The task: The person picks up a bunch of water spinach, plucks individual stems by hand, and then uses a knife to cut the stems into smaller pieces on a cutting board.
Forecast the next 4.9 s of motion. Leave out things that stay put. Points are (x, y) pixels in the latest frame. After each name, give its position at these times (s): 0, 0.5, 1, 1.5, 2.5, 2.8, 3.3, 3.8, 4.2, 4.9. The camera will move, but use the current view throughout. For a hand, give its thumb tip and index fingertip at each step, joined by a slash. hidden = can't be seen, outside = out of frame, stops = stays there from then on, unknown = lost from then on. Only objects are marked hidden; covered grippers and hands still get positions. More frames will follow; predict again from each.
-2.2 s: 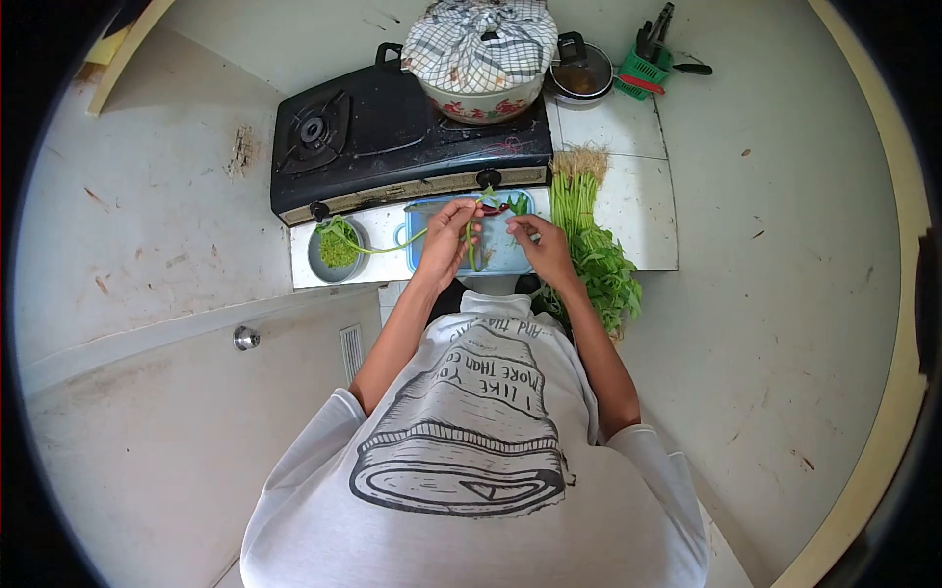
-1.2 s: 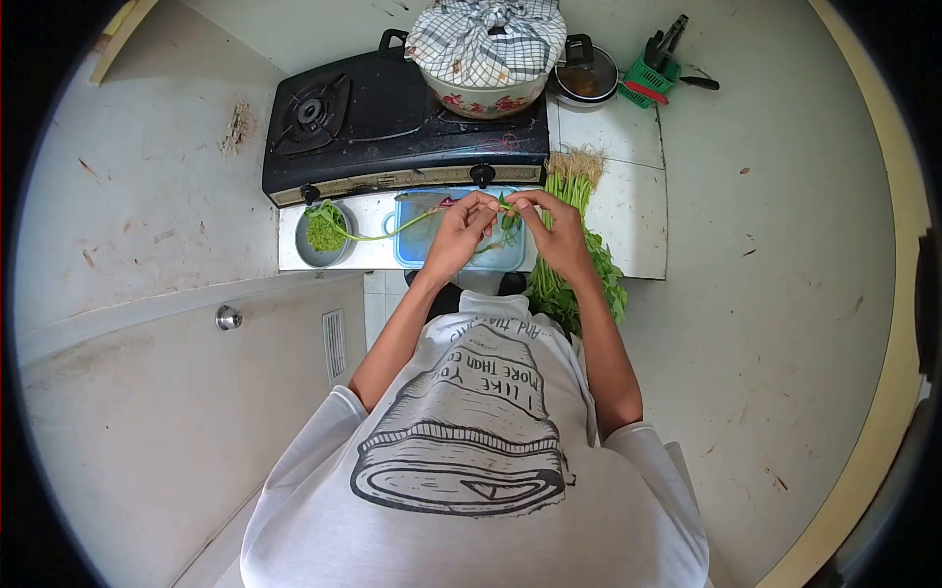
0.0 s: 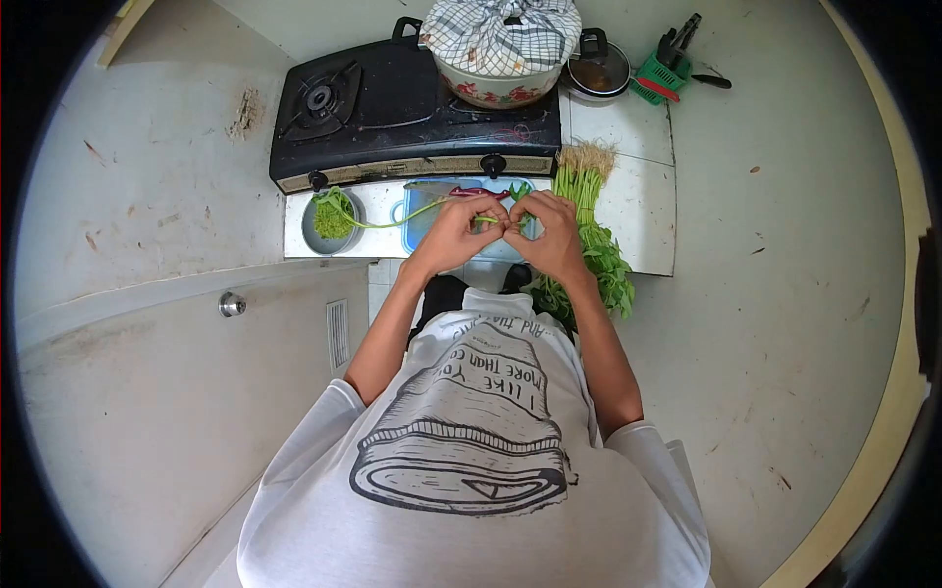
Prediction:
water spinach stalk with few leaves: (480, 219) (443, 222) (416, 208) (414, 211) (397, 181) stops
leafy water spinach stalk: (386, 226) (386, 226) (386, 226) (386, 226) (386, 226) (386, 226) (443, 235) (443, 212) (453, 205) (493, 194)
left hand: (502, 229)/(501, 224) (458, 199)/(462, 198) (413, 165)/(419, 166) (373, 170)/(381, 168) (336, 202)/(341, 201) (324, 211)/(331, 209) (320, 231)/(328, 230) (312, 197)/(326, 189) (337, 174)/(341, 164) (404, 166)/(409, 162)
right hand: (510, 231)/(518, 220) (531, 241)/(529, 235) (519, 216)/(520, 203) (461, 246)/(465, 225) (445, 210)/(446, 195) (409, 214)/(410, 199) (359, 225)/(357, 219) (329, 198)/(331, 190) (338, 177)/(341, 165) (417, 177)/(418, 170)

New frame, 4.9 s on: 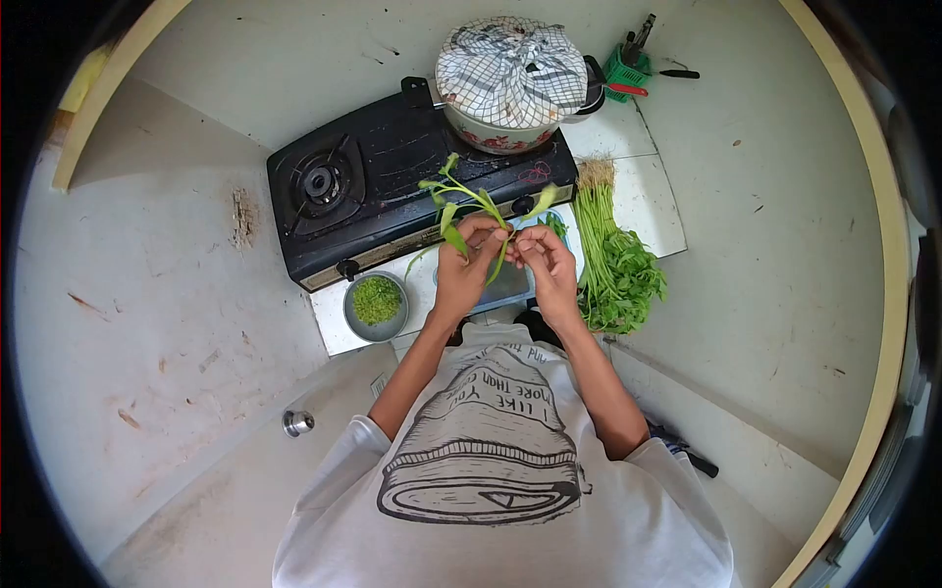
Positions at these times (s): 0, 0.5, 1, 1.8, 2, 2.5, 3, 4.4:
leafy water spinach stalk: (506, 229) (535, 227) (562, 232) (597, 225) (599, 225) (561, 224) (527, 229) (578, 221)
left hand: (504, 238)/(504, 232) (521, 228)/(522, 226) (541, 231)/(543, 229) (581, 230)/(583, 231) (582, 233)/(585, 235) (542, 220)/(548, 217) (513, 221)/(520, 219) (559, 223)/(562, 214)
right hand: (520, 246)/(516, 238) (542, 242)/(540, 233) (562, 251)/(561, 246) (583, 241)/(579, 235) (592, 244)/(585, 240) (575, 274)/(579, 272) (559, 258)/(565, 252) (579, 233)/(578, 228)

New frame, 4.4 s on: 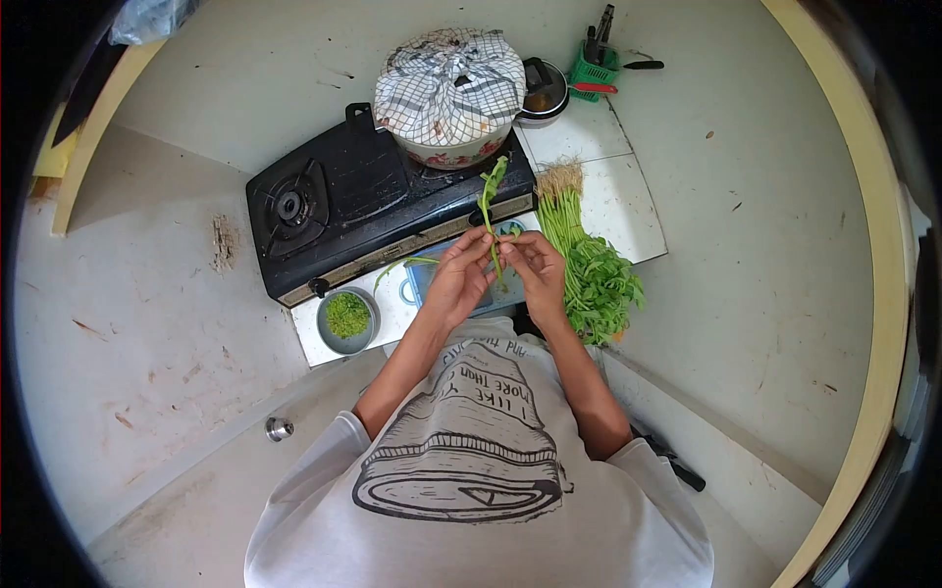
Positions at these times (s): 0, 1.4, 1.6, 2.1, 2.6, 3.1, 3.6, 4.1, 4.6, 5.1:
leafy water spinach stalk: (492, 240) (490, 252) (471, 265) (438, 273) (455, 245) (455, 239) (474, 244) (461, 247) (448, 251) (440, 262)
left hand: (486, 241)/(490, 230) (490, 257)/(490, 245) (472, 267)/(472, 256) (436, 274)/(447, 266) (453, 245)/(464, 241) (455, 242)/(459, 234) (471, 245)/(476, 240) (460, 247)/(466, 231) (447, 252)/(452, 244) (439, 265)/(442, 257)
right hand: (506, 249)/(506, 244) (534, 267)/(533, 264) (535, 261)/(534, 258) (526, 265)/(529, 260) (475, 246)/(473, 228) (469, 243)/(471, 234) (485, 248)/(488, 242) (518, 261)/(515, 256) (532, 256)/(529, 246) (529, 271)/(528, 265)

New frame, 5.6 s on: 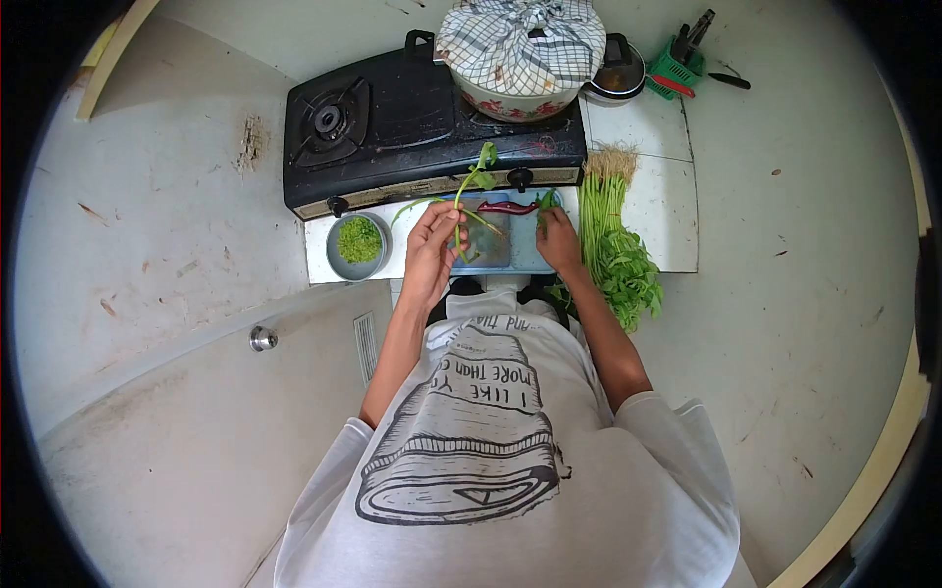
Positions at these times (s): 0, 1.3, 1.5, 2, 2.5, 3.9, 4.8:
leafy water spinach stalk: (455, 213) (499, 214) (503, 213) (513, 214) (512, 221) (477, 219) (488, 215)
left hand: (452, 214)/(460, 208) (501, 220)/(505, 208) (502, 221)/(507, 205) (516, 219)/(517, 214) (522, 219)/(524, 215) (477, 202)/(484, 198) (499, 197)/(506, 199)
right hand: (542, 228)/(543, 214) (524, 201)/(521, 181) (526, 214)/(524, 196) (528, 220)/(530, 209) (553, 225)/(558, 219) (551, 235)/(552, 229) (528, 214)/(530, 195)

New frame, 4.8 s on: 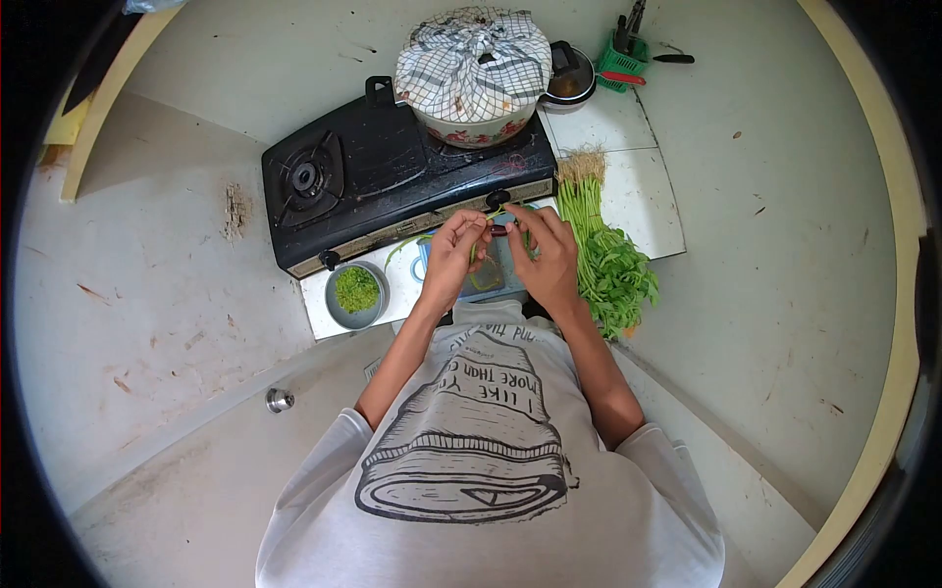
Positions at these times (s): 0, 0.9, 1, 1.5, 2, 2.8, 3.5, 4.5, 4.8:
leafy water spinach stalk: (475, 240) (489, 230) (489, 230) (492, 235) (465, 227) (439, 249) (476, 243) (507, 248) (513, 247)
left hand: (482, 221)/(489, 222) (496, 217)/(498, 213) (497, 214)/(500, 209) (499, 218)/(505, 215) (461, 204)/(471, 198) (407, 223)/(408, 215) (473, 223)/(479, 220) (513, 230)/(524, 231) (522, 232)/(530, 234)
right hand: (512, 232)/(511, 213) (509, 218)/(513, 209) (510, 218)/(514, 208) (524, 225)/(524, 220) (553, 245)/(552, 240) (541, 237)/(541, 231) (542, 243)/(543, 237) (535, 233)/(536, 223) (540, 236)/(541, 225)

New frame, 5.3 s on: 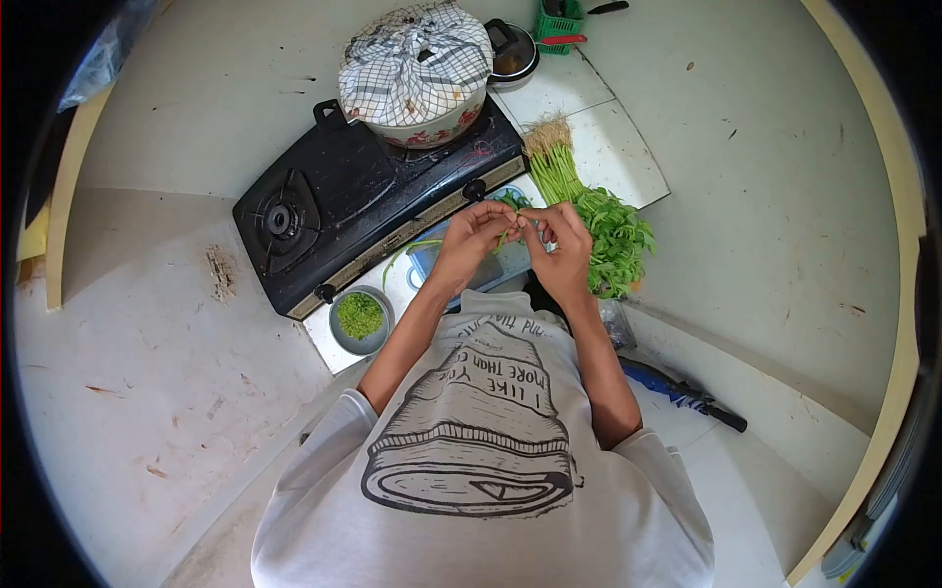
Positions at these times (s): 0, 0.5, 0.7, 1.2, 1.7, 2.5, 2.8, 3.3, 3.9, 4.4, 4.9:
leafy water spinach stalk: (503, 237) (501, 238) (497, 239) (506, 231) (501, 230) (499, 237) (470, 234) (429, 261) (419, 268) (406, 267) (406, 262)
left hand: (510, 219)/(516, 216) (505, 220)/(511, 218) (501, 220)/(505, 215) (511, 217)/(514, 213) (517, 225)/(513, 212) (513, 236)/(508, 225) (486, 227)/(483, 219) (402, 247)/(406, 240) (369, 267)/(374, 264) (351, 292)/(353, 290) (373, 296)/(374, 289)
right hand: (527, 222)/(526, 212) (521, 224)/(520, 216) (520, 223)/(519, 214) (527, 220)/(527, 210) (530, 224)/(529, 213) (525, 229)/(525, 221) (523, 212)/(522, 208) (503, 236)/(496, 229) (506, 251)/(498, 233) (461, 264)/(463, 257) (464, 252)/(461, 246)

